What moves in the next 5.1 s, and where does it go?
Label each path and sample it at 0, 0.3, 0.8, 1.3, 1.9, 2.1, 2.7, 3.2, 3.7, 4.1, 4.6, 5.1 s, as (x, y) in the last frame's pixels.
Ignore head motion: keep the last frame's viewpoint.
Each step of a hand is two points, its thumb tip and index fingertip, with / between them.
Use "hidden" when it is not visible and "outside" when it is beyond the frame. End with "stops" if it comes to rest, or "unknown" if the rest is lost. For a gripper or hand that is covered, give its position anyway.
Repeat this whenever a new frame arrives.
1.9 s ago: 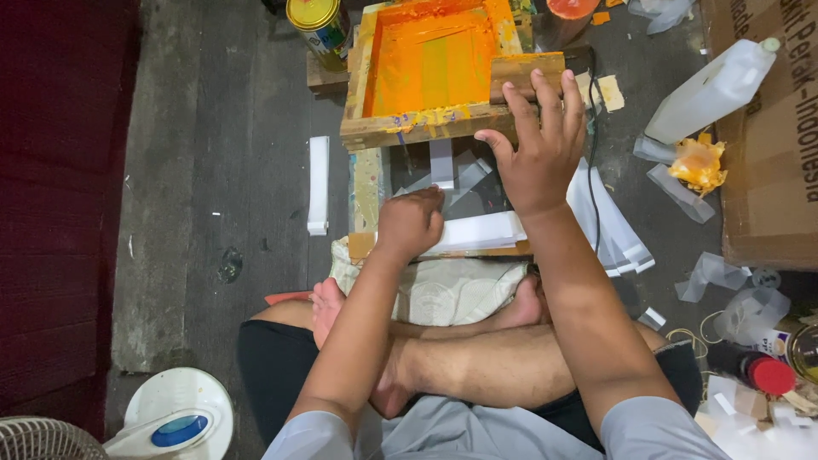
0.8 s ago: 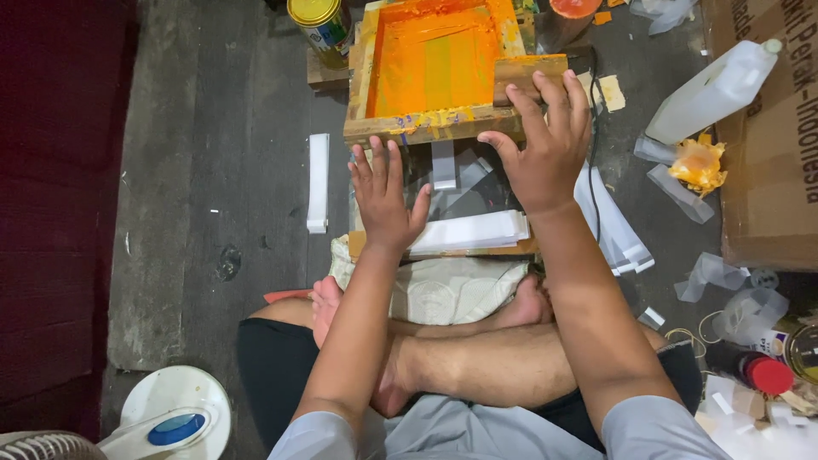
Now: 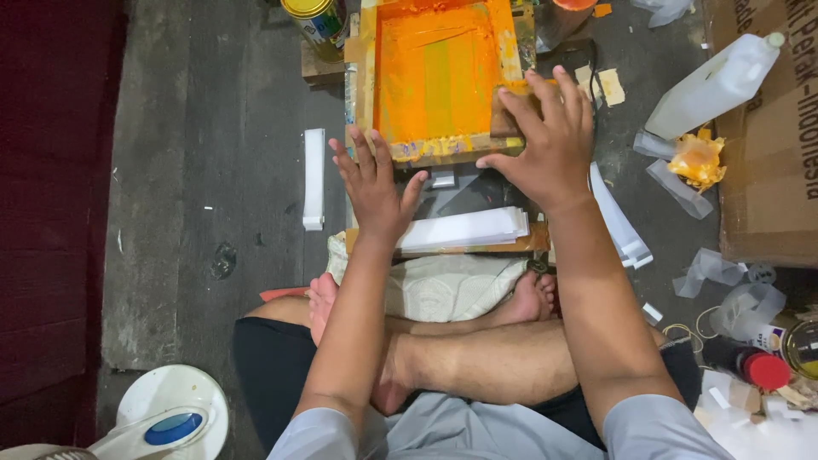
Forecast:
wooden screen-printing frame with orange ink: (437, 73) (442, 86) (443, 91) (444, 93) (432, 87) stops
wooden squeegee: (524, 109) (514, 142) (512, 150) (514, 161) (512, 164) (500, 122) (450, 89) (451, 158) (451, 71) (453, 112) (451, 132) (455, 109)
left hand: (425, 170)/(376, 134) (429, 177)/(377, 130) (425, 174)/(384, 130) (432, 178)/(395, 132) (432, 176)/(397, 125) (432, 177)/(396, 125) (430, 178)/(395, 130) (430, 174)/(398, 129) stops
right hand: (482, 161)/(501, 96) (483, 189)/(485, 127) (482, 194)/(488, 117) (488, 192)/(485, 135) (517, 183)/(499, 165) (496, 132)/(486, 137) (434, 105)/(424, 69) (442, 163)/(450, 169) (439, 81)/(429, 63) (438, 122)/(435, 117) (440, 142)/(448, 144) (447, 128)/(440, 112)

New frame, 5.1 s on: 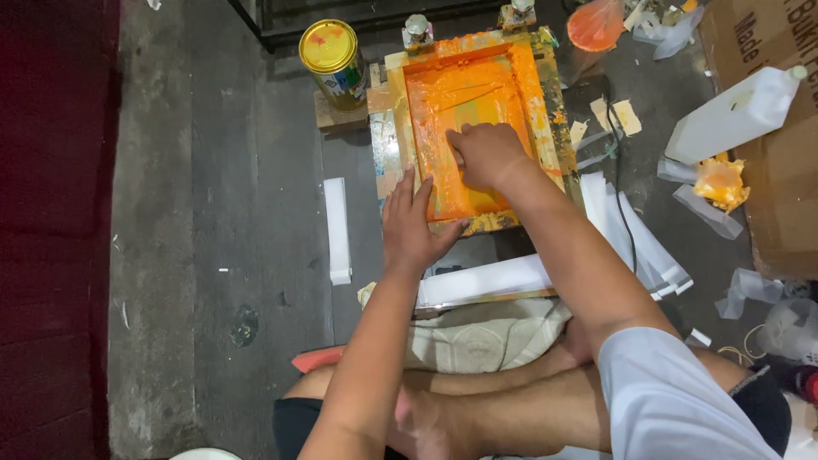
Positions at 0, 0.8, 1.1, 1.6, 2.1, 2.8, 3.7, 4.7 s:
wooden squeegee: (478, 148) (482, 147) (475, 123) (487, 203) (472, 114) (510, 217) (543, 182) (519, 210)
left hand: (468, 220)/(433, 177) (465, 220)/(426, 172) (465, 219)/(425, 173) (461, 220)/(422, 176) (458, 221)/(418, 175) (463, 225)/(422, 178) (440, 215)/(429, 177) (430, 211)/(401, 193)
right hand: (471, 168)/(461, 152) (473, 162)/(458, 145) (464, 150)/(456, 119) (487, 208)/(482, 206) (465, 127)/(459, 123) (515, 225)/(488, 209) (547, 203)/(528, 182) (514, 229)/(499, 197)

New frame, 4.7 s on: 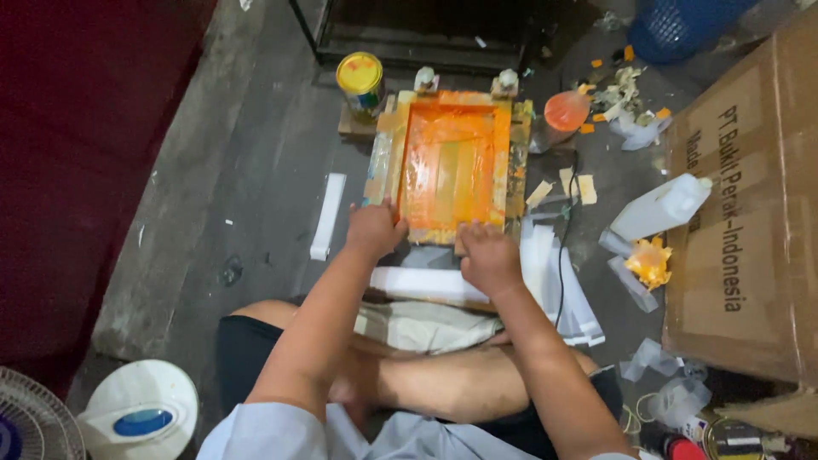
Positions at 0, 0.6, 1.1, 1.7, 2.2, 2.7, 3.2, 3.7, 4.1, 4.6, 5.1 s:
wooden screen-printing frame with orange ink: (449, 166) (449, 166) (449, 168) (448, 166) (452, 148) (453, 150) (456, 150) (457, 156) stops
wooden squeegee: (476, 243) (474, 238) (471, 241) (475, 234) (492, 201) (491, 205) (491, 208) (488, 216) (482, 225) (491, 236) (491, 236)
translucent white strip: hidden hidden hidden hidden (438, 228) (439, 232) (433, 244) (430, 259) (431, 239) (460, 237) (452, 232)
left hand: (406, 221)/(390, 204) (394, 216)/(394, 199) (397, 224)/(394, 200) (369, 227)/(377, 205) (403, 236)/(399, 224) (435, 250)/(437, 234) (390, 260)/(399, 255) (376, 249)/(388, 248) (377, 240)/(383, 229) (415, 252)/(412, 231) (406, 244)/(403, 225)
right hand: (468, 258)/(462, 227) (470, 249)/(465, 224) (466, 251)/(457, 225) (460, 242)/(455, 219) (464, 219)/(480, 196) (464, 221)/(481, 197) (465, 225)/(476, 198) (472, 225)/(473, 210) (463, 238)/(464, 216) (431, 247)/(438, 250) (478, 219)/(480, 233)

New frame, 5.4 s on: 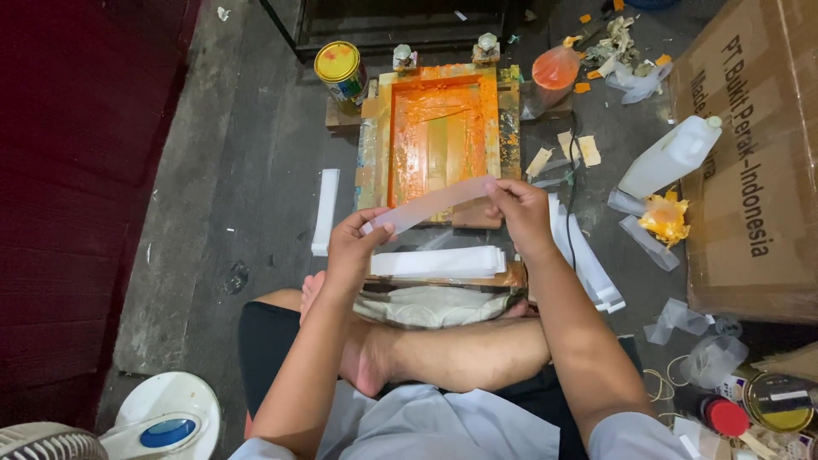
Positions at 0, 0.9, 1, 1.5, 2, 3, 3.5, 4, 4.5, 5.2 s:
translucent white strip: (429, 203) (435, 190) (446, 189) (434, 189) (455, 178) (452, 181) stops
left hand: (393, 227)/(388, 208) (462, 200)/(458, 182) (471, 200)/(466, 184) (453, 186)/(448, 182) (384, 177)/(382, 171) (389, 182)/(384, 182) (385, 181)/(384, 187) (386, 184)/(386, 188) (381, 183)/(382, 184) (387, 188)/(380, 182)
right hand: (490, 187)/(488, 188) (495, 187)/(495, 181) (496, 187)/(495, 179) (494, 186)/(495, 178) (516, 175)/(517, 167) (510, 177)/(513, 170) (514, 176)/(516, 175) (514, 175)/(517, 176) (512, 176)/(511, 175) (502, 180)/(510, 175)

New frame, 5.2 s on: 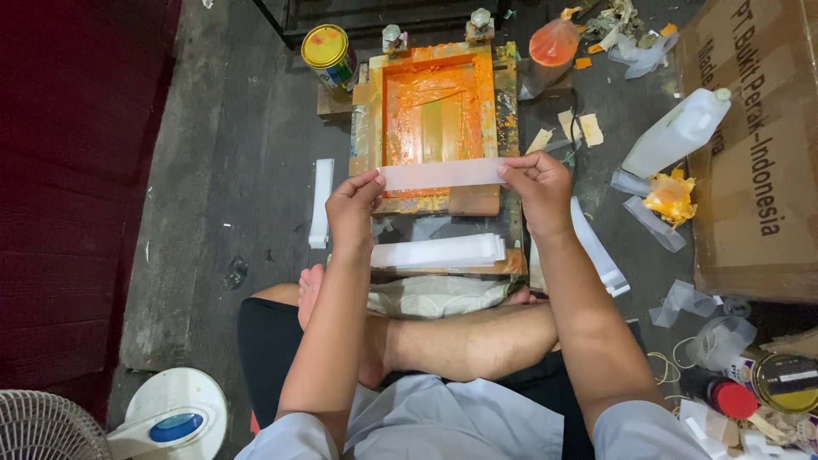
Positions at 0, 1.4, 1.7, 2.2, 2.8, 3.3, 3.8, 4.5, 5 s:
translucent white strip: (442, 174) (438, 175) (436, 176) (448, 183) (460, 179) (444, 177) (438, 183) (478, 181) (490, 197)
left hand: (383, 180)/(375, 174) (362, 176)/(366, 159) (397, 188)/(404, 150) (495, 188)/(481, 148) (474, 173)/(472, 148) (403, 171)/(406, 149) (371, 182)/(379, 160) (403, 187)/(416, 163) (431, 196)/(436, 174)
right hand: (501, 168)/(509, 162) (502, 169)/(507, 161) (503, 170)/(508, 164) (499, 177)/(506, 169) (503, 175)/(509, 168) (510, 173)/(517, 166) (504, 174)/(507, 167) (470, 196)/(469, 196) (445, 202)/(448, 197)

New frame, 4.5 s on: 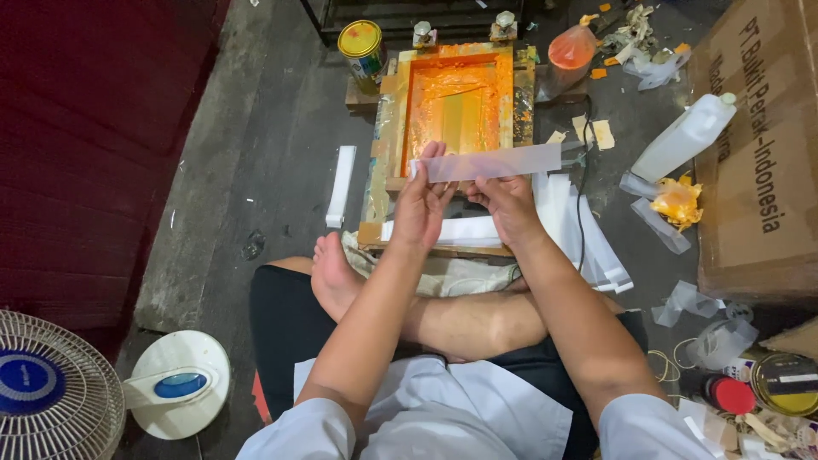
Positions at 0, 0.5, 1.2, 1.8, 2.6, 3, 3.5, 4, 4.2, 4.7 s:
translucent white strip: (487, 164) (497, 179) (462, 172) (452, 177) (454, 182) (434, 191) (373, 183) (343, 167) (341, 163) (351, 171)
left hand: (417, 163)/(430, 144) (442, 171)/(449, 154) (395, 169)/(408, 155) (382, 173)/(397, 158) (386, 183)/(394, 170) (362, 197)/(373, 185) (318, 219)/(321, 213) (324, 223)/(328, 214) (337, 219)/(335, 204) (345, 217)/(353, 212)
right hand: (478, 178)/(478, 178) (454, 181)/(458, 178) (473, 173)/(477, 177) (505, 175)/(509, 171) (515, 179)/(521, 170) (490, 185)/(496, 178) (421, 154)/(427, 146) (361, 123)/(357, 118) (343, 118)/(339, 115) (355, 132)/(350, 129)

